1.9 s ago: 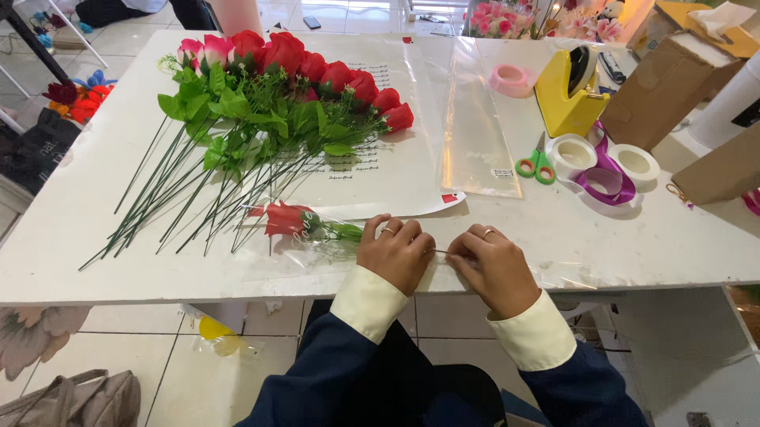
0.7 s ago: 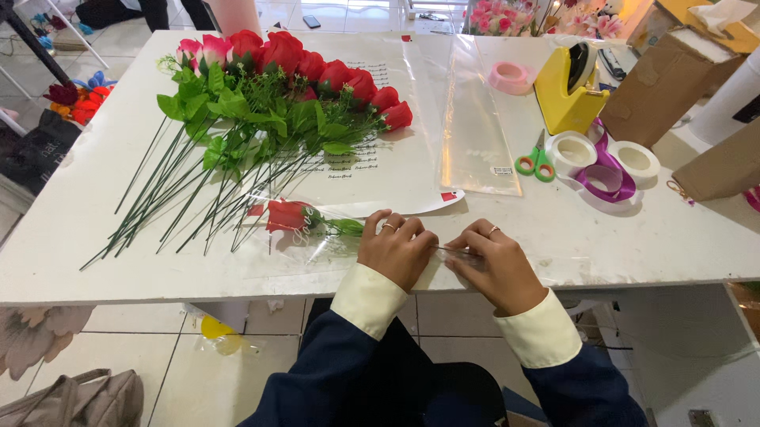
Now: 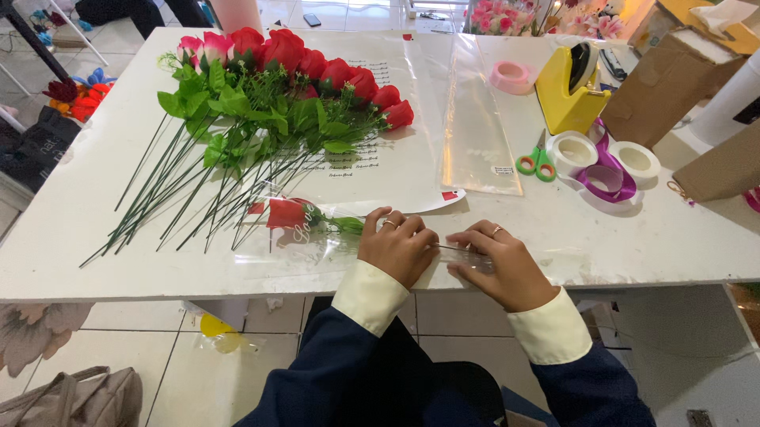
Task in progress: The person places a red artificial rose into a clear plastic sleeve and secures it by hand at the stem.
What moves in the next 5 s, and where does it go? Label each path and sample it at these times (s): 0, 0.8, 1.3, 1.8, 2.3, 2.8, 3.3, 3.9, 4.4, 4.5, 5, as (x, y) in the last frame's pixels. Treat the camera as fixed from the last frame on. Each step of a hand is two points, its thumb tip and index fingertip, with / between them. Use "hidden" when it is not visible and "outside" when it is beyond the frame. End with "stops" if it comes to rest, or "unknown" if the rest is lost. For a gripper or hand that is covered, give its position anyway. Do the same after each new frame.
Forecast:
red artificial rose in clear plastic sleeve: (347, 225) (346, 225) (346, 227) (344, 227) (344, 228) (343, 229) (344, 232) (349, 233) (384, 190) (404, 172) (449, 172)
left hand: (432, 246)/(430, 243) (434, 245)/(430, 242) (435, 246)/(430, 240) (434, 250)/(430, 238) (436, 251)/(433, 238) (434, 252)/(428, 244) (435, 253)/(427, 247) (433, 241)/(424, 243) (435, 278)/(433, 258) (430, 294)/(423, 277) (437, 286)/(441, 278)
right hand: (452, 259)/(454, 247) (450, 254)/(452, 242) (449, 247)/(449, 242) (447, 251)/(448, 246) (449, 251)/(449, 247) (445, 253)/(448, 249) (449, 246)/(447, 242) (439, 251)/(449, 249) (460, 261)/(465, 266) (470, 263)/(475, 270) (449, 288)/(455, 297)

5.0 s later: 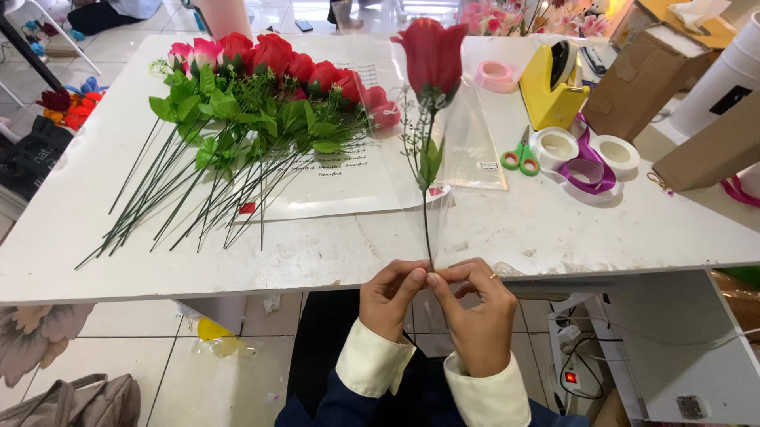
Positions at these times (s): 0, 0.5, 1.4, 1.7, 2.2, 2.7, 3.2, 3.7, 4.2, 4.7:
red artificial rose in clear plastic sleeve: (430, 164) (446, 161) (488, 165) (468, 160) (474, 165) (451, 160) (464, 166) (453, 174) (464, 190) (493, 206)
left hand: (422, 274)/(426, 267) (424, 286)/(431, 263) (434, 283)/(429, 277) (431, 285)/(434, 284) (429, 291)/(429, 285) (423, 287)/(419, 282) (428, 295)/(431, 288) (423, 292)/(424, 286) (437, 305)/(434, 292) (430, 313)/(445, 316)
right hand: (432, 274)/(438, 282) (441, 270)/(442, 278) (440, 277)/(445, 281) (437, 282)/(449, 282) (439, 280)/(447, 280) (432, 284)/(433, 277) (441, 285)/(440, 286) (432, 289)/(433, 284) (437, 298)/(440, 294) (441, 313)/(441, 315)

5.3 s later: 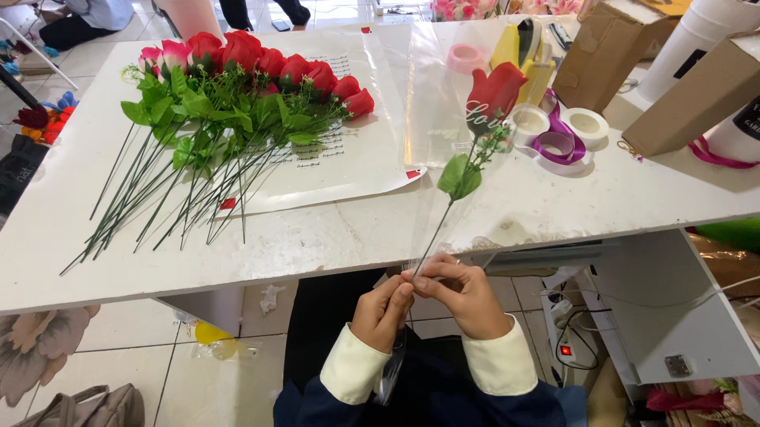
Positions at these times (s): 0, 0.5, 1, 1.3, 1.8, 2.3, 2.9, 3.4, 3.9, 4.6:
red artificial rose in clear plastic sleeve: (458, 179) (424, 174) (414, 194) (425, 194) (430, 196) (434, 200) (451, 205) (446, 203) (432, 205) (437, 206)
left hand: (406, 286)/(412, 306) (389, 278)/(406, 291) (380, 283)/(391, 294) (382, 287)/(391, 301) (380, 294)/(390, 301) (387, 298)/(398, 308) (384, 297)/(396, 311) (385, 294)/(392, 302) (388, 295)/(389, 301) (395, 298)/(393, 301)
right hand: (415, 282)/(407, 276) (430, 259)/(418, 238) (420, 260)/(409, 254) (411, 268)/(406, 270) (415, 272)/(416, 275) (419, 261)/(418, 257) (430, 275)/(427, 268) (396, 294)/(400, 292) (398, 297)/(399, 292) (403, 302)/(403, 300)

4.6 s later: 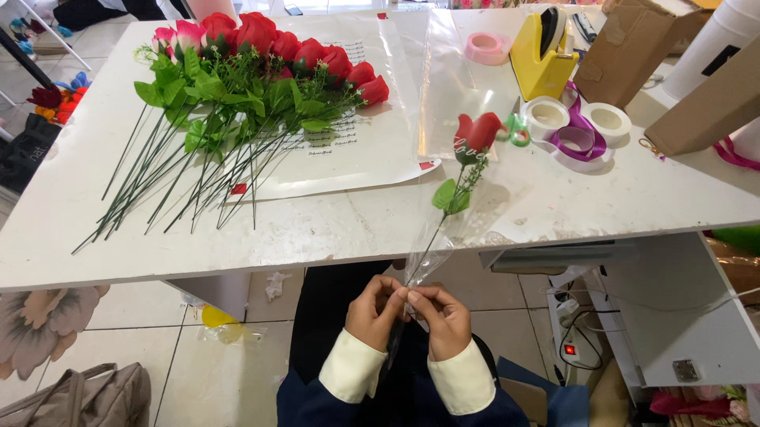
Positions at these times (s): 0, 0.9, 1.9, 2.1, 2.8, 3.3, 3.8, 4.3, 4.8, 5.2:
red artificial rose in clear plastic sleeve: (450, 199) (414, 193) (386, 203) (383, 203) (386, 193) (391, 187) (379, 193) (375, 193) (393, 193) (384, 199)
left hand: (405, 291)/(402, 294) (409, 272)/(409, 265) (391, 267)/(386, 272) (390, 267)/(388, 272) (406, 287)/(398, 283) (402, 288)/(401, 279) (407, 287)/(401, 284) (404, 282)/(403, 281) (397, 277)/(396, 276) (396, 279)/(394, 283)

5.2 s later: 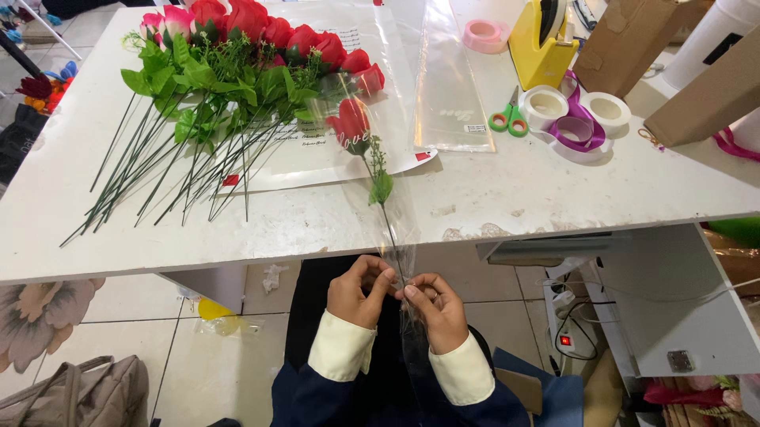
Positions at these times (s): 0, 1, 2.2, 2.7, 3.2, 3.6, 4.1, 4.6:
red artificial rose in clear plastic sleeve: (380, 190) (383, 190) (400, 190) (448, 203) (460, 209) (487, 213) (465, 229) (461, 245)
left hand: (392, 271)/(390, 275) (399, 289)/(397, 281) (405, 291)/(411, 280) (404, 289)/(413, 292) (393, 287)/(403, 291) (371, 272)/(383, 261) (340, 275)/(354, 269) (341, 291)/(348, 292)
right hand: (408, 289)/(412, 287) (407, 293)/(410, 292) (410, 293)/(428, 299) (409, 302)/(416, 274) (478, 243)/(456, 234) (594, 153)/(569, 142) (573, 188)/(549, 162) (566, 184)/(555, 178)

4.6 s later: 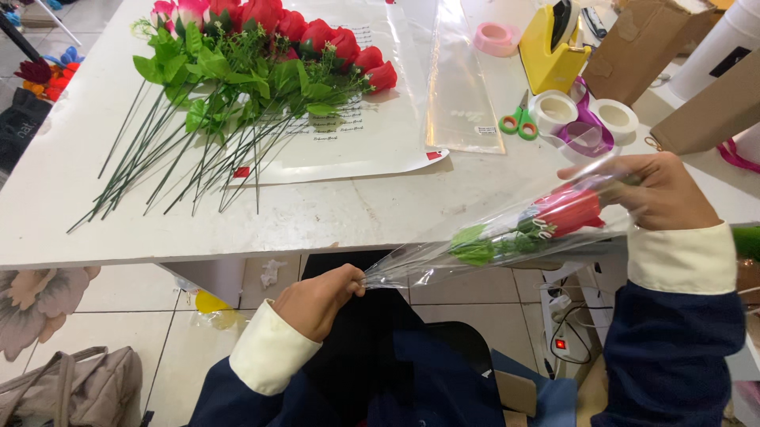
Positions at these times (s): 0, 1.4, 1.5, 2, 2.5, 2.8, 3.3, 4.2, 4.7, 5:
red artificial rose in clear plastic sleeve: (473, 246) (430, 225) (427, 219) (418, 196) (437, 196) (427, 173) (336, 170) (323, 215) (329, 203) (332, 207)
left hand: (350, 286)/(357, 288) (340, 287)/(352, 298) (341, 287)/(353, 297) (362, 277)/(374, 285) (393, 295)/(408, 298) (394, 285)/(408, 278) (395, 271)/(381, 254) (375, 246)/(346, 245) (387, 215)/(388, 216) (389, 218)/(386, 216)
right hand: (579, 189)/(568, 182) (562, 187)/(559, 177) (556, 182)/(549, 158) (441, 286)/(431, 276) (417, 261)/(400, 253) (416, 240)/(394, 238) (407, 277)/(407, 263) (437, 238)/(422, 224) (453, 225)/(442, 197) (445, 239)/(452, 233)

